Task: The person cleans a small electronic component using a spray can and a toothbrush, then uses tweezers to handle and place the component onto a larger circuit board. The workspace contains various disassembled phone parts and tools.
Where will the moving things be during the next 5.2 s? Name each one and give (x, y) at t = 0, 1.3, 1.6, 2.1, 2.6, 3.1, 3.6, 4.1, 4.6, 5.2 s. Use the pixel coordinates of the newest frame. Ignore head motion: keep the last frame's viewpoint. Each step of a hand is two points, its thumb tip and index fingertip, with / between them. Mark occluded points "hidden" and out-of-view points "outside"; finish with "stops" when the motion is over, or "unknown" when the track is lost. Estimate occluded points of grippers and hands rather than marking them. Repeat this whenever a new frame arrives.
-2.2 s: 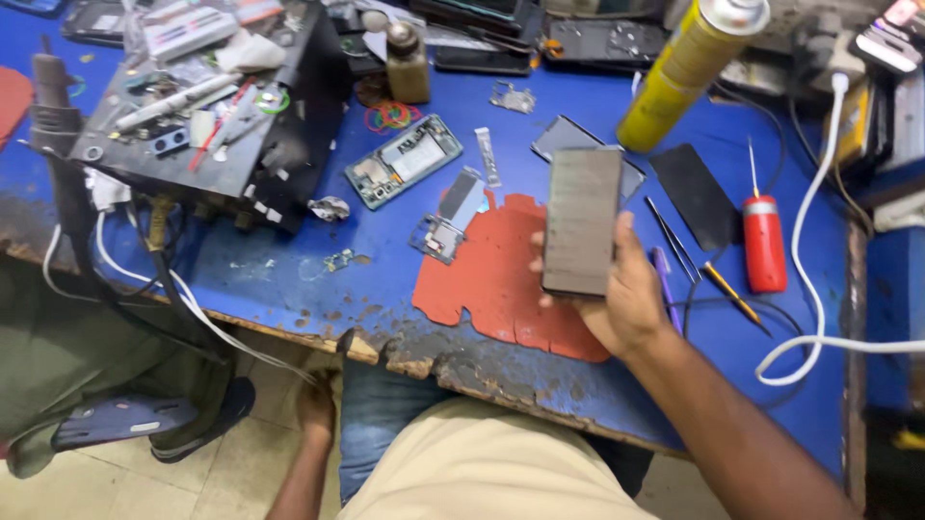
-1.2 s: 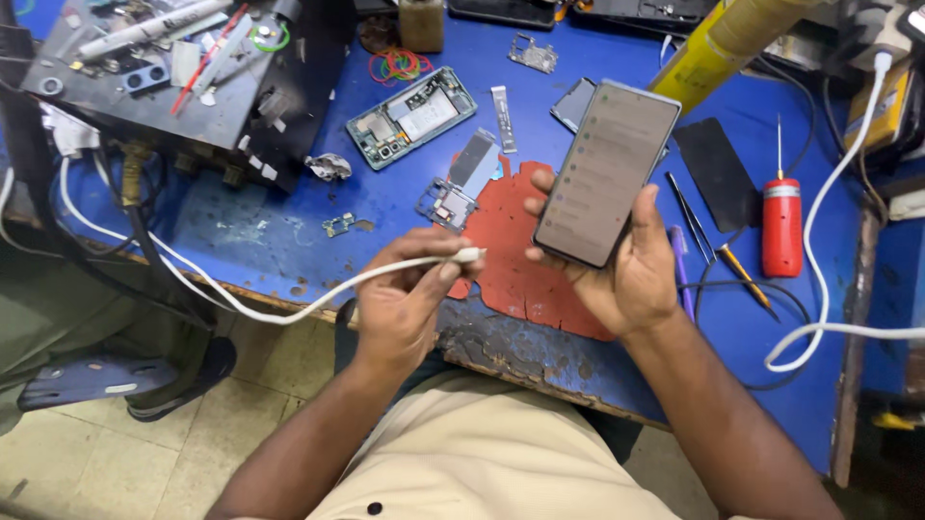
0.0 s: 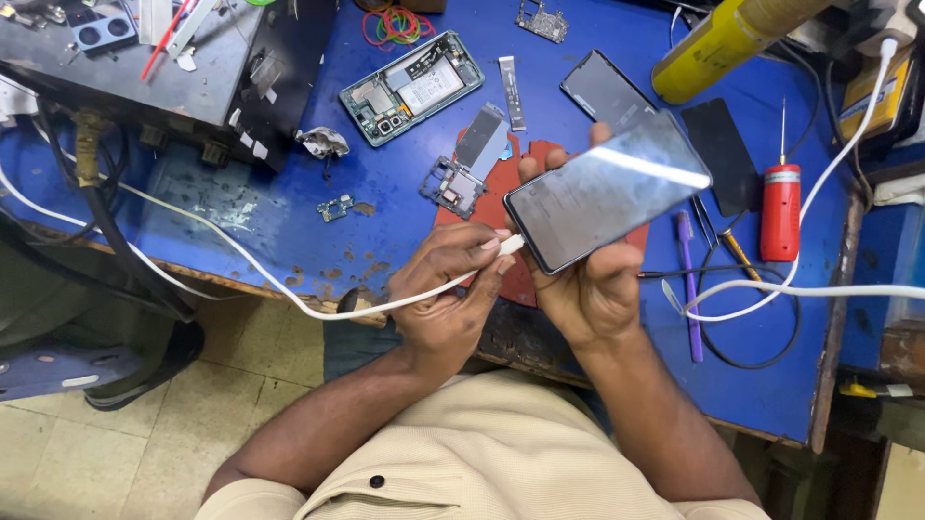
smartphone with working screen: (607, 192) (535, 160) (469, 178) (478, 158) (509, 150) (505, 143) (494, 41) (463, 72) (361, 223) (332, 242)
white charging cable: (318, 315) (391, 341) stops
opened teal phone chassis: (412, 88) (412, 88) (412, 88) (412, 88) (412, 88) (412, 88) (412, 88) (412, 88) (418, 106) (427, 107)
left hand: (508, 261)/(492, 251) (413, 262)/(422, 217) (390, 198)/(457, 178) (416, 172)/(462, 149) (458, 154)/(495, 144) (445, 139)/(494, 134) (397, 8)/(507, 25) (408, 71)/(452, 65) (272, 232)/(356, 204) (252, 261)/(334, 228)
right hand: (630, 260)/(587, 143) (553, 232)/(528, 137) (483, 242)/(496, 130) (561, 219)/(553, 199) (565, 237)/(558, 222) (557, 240)/(549, 225) (581, 254)/(571, 239) (585, 243)/(576, 227) (463, 137)/(434, 71) (450, 133)/(407, 55)

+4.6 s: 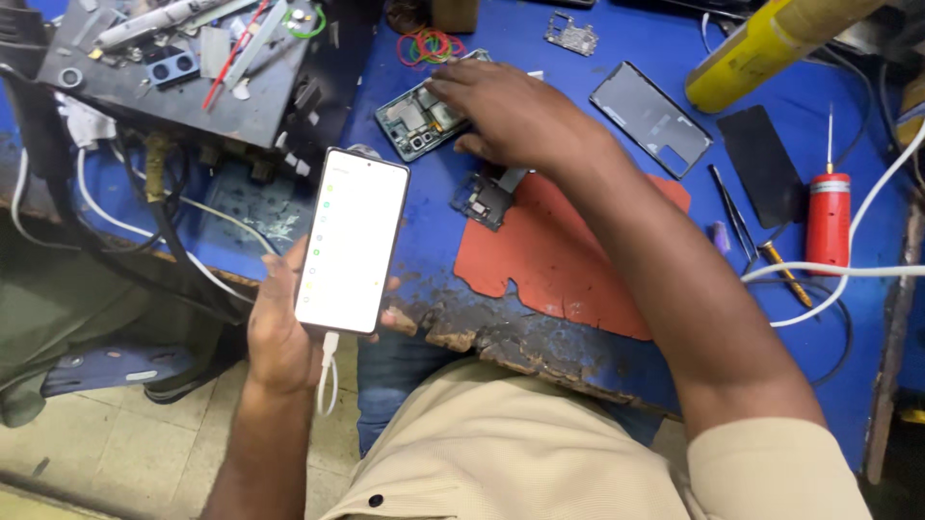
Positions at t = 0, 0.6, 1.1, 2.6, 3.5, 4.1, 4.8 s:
smartphone with working screen: (353, 241) (333, 258) (304, 260) (445, 107) stops
opened teal phone chassis: (426, 113) (433, 115) (592, 102) (639, 129) stops
small blue circuit board: (354, 218) (354, 218) (354, 218) hidden hidden hidden (589, 282)
left hand: (260, 254)/(349, 221) (242, 282)/(328, 244) (213, 296)/(296, 245) (407, 94)/(452, 114) (463, 179)/(453, 116) (455, 344)/(466, 334) (589, 285)/(593, 279)
right hand: (461, 149)/(429, 83) (449, 145)/(402, 68) (571, 132)/(584, 72) (579, 268)/(585, 254) (592, 272)/(594, 258) (598, 289)/(596, 279) (709, 248)/(748, 215)

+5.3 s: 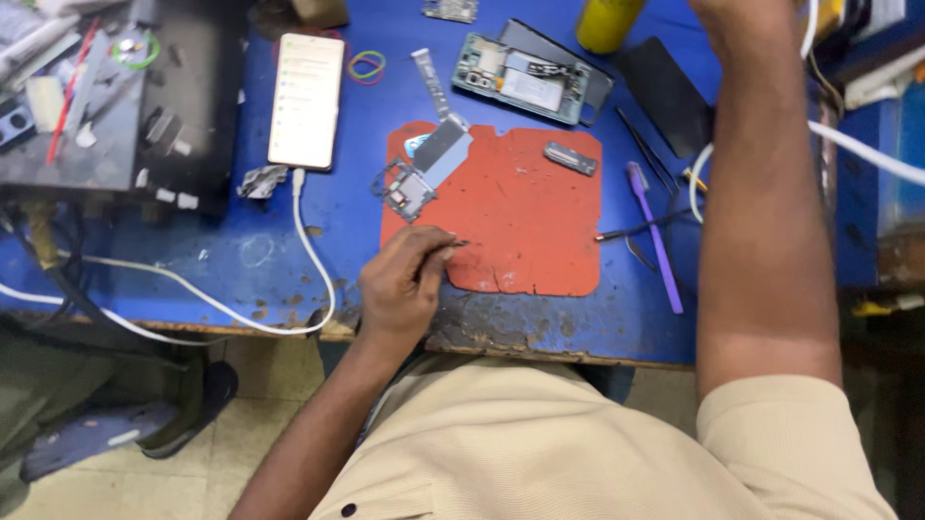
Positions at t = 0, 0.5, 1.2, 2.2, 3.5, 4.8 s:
yellow spray can: (608, 22) (614, 50) (626, 110) (557, 248) (545, 263) (580, 248)
thin red spray straw: (67, 95) (67, 95) hidden (438, 180) (414, 230) (560, 197)
small blue circuit board: (457, 241) (438, 242) (410, 244) hidden hidden hidden
left hand: (447, 246)/(446, 237) (398, 236)/(390, 210) (7, 147)/(1, 159) (503, 178)/(497, 162) (495, 224)/(483, 203) (422, 257)/(419, 243)

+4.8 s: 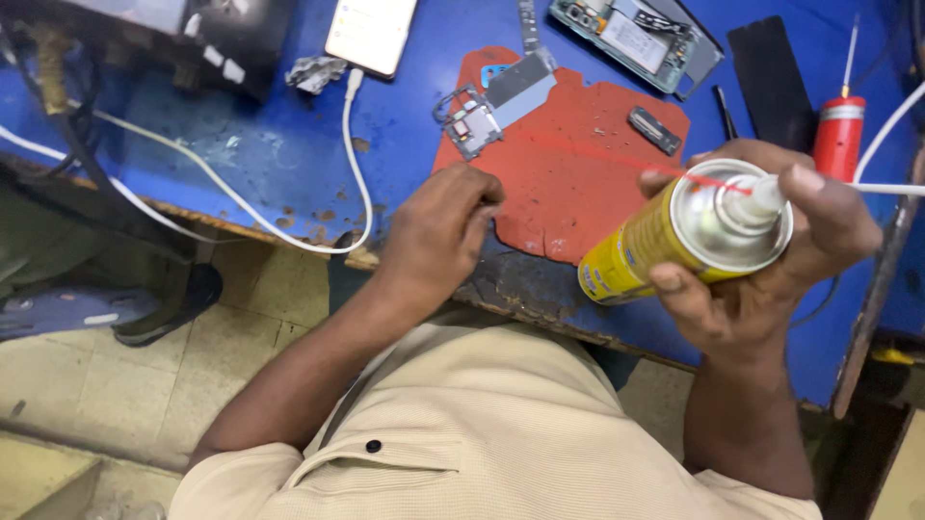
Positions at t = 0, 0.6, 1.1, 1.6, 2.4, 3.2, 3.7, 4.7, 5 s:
yellow spray can: (679, 238) (328, 291) (213, 299) (221, 296) (230, 294) (232, 291) (235, 289) (230, 295) (227, 295)
thin red spray straw: (679, 175) (216, 266) (104, 282) (114, 278) (122, 277) (124, 274) (128, 273) (121, 276) (118, 274)
small blue circuit board: hidden (188, 245) (141, 270) (155, 268) (161, 265) stops
left hand: (486, 208)/(489, 192) (162, 254)/(126, 256) (111, 279)/(67, 280) (129, 274)/(87, 278) (137, 273)/(101, 277) (138, 270)/(104, 276) (140, 267)/(105, 274) (139, 269)/(101, 275) (134, 267)/(95, 273)
right hand: (639, 263)/(786, 182) (330, 329)/(259, 263) (233, 335)/(128, 276) (237, 333)/(142, 271) (245, 334)/(153, 271) (246, 329)/(152, 268) (246, 329)/(161, 265) (242, 332)/(153, 264) (242, 330)/(147, 267)

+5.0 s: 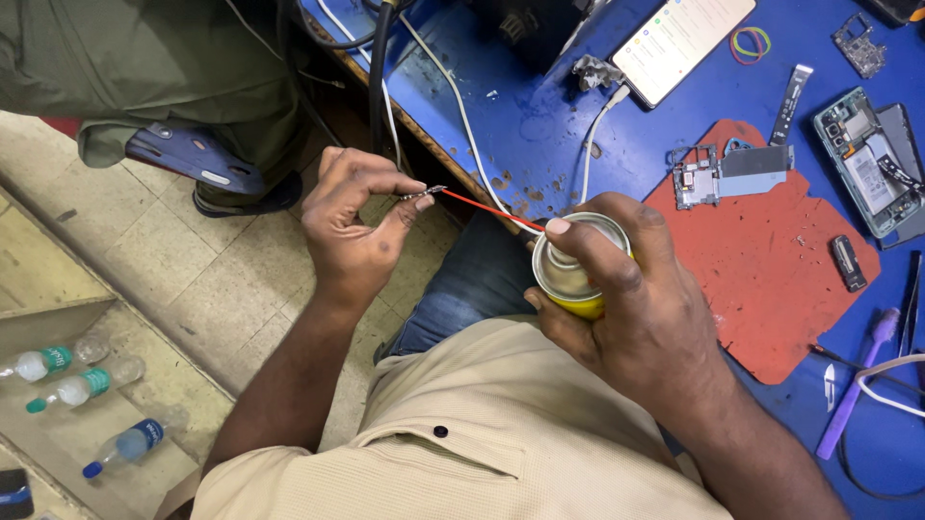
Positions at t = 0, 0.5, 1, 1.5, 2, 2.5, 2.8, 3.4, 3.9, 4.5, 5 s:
yellow spray can: (578, 272) (577, 270) (586, 264) (567, 260) (564, 261) (574, 259) (568, 258) (565, 260) (561, 263) (602, 241) (542, 68)
thin red spray straw: (491, 209) (492, 209) (500, 201) (486, 202) (483, 203) (488, 197) (484, 198) (484, 201) (479, 205) (504, 162) hidden
small blue circuit board: (423, 194) (427, 194) (412, 177) (422, 180) (425, 183) (419, 170) (423, 165) (434, 175) (433, 174) (416, 171) (394, 195)
left hand: (435, 195)/(416, 188) (437, 195)/(420, 187) (417, 178)/(414, 162) (427, 188)/(414, 153) (431, 191)/(417, 158) (413, 179)/(407, 152) (414, 176)/(410, 155) (436, 186)/(424, 166) (435, 185)/(422, 164) (418, 183)/(405, 164) (389, 210)/(375, 191)
right hand: (532, 298)/(568, 226) (530, 298)/(566, 222) (538, 291)/(573, 214) (525, 290)/(548, 214) (524, 289)/(541, 211) (525, 287)/(554, 208) (524, 286)/(547, 209) (524, 287)/(544, 210) (524, 294)/(539, 216) (541, 265)/(607, 190) (504, 108)/(636, 2)

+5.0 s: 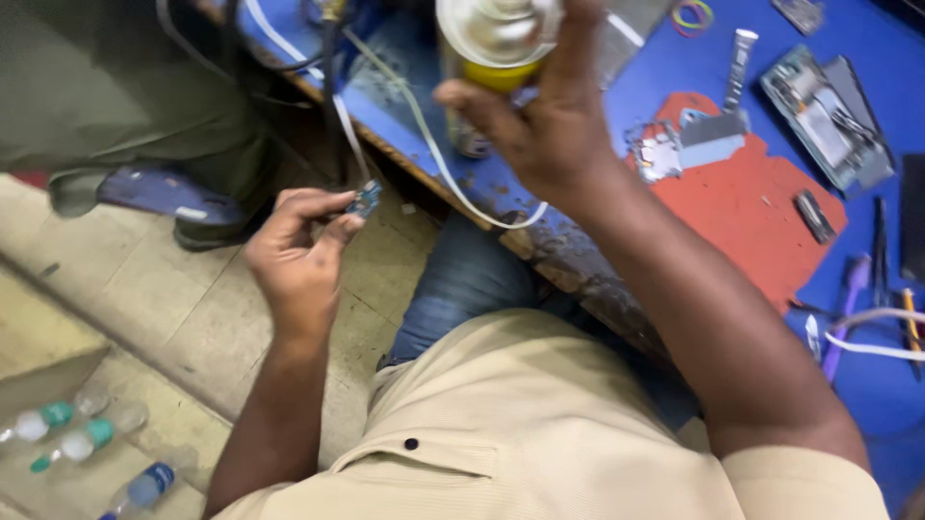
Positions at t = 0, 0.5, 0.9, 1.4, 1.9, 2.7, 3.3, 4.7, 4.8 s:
yellow spray can: (491, 58) (442, 102) stops
small blue circuit board: (364, 199) (465, 249) (731, 280) (756, 269) (761, 255) (754, 248) (750, 251) (762, 284) (761, 287)
purple toothbrush: (846, 315) (846, 315) (862, 348) outside (824, 301) (806, 294) (818, 304) (811, 341) (799, 341)
left hand: (362, 215)/(345, 197) (465, 251)/(453, 244) (702, 281)/(716, 272) (736, 269)/(752, 252) (716, 265)/(750, 248) (705, 265)/(739, 241) (718, 262)/(743, 238) (750, 293)/(759, 286) (749, 293)/(757, 286)
right hand: (453, 99)/outside (718, 169)/(760, 134) (865, 321)/(897, 302) outside (773, 290)/(776, 272) (762, 282)/(768, 262) (813, 299)/(826, 295) (784, 322)/(799, 303) (782, 322)/(797, 305)

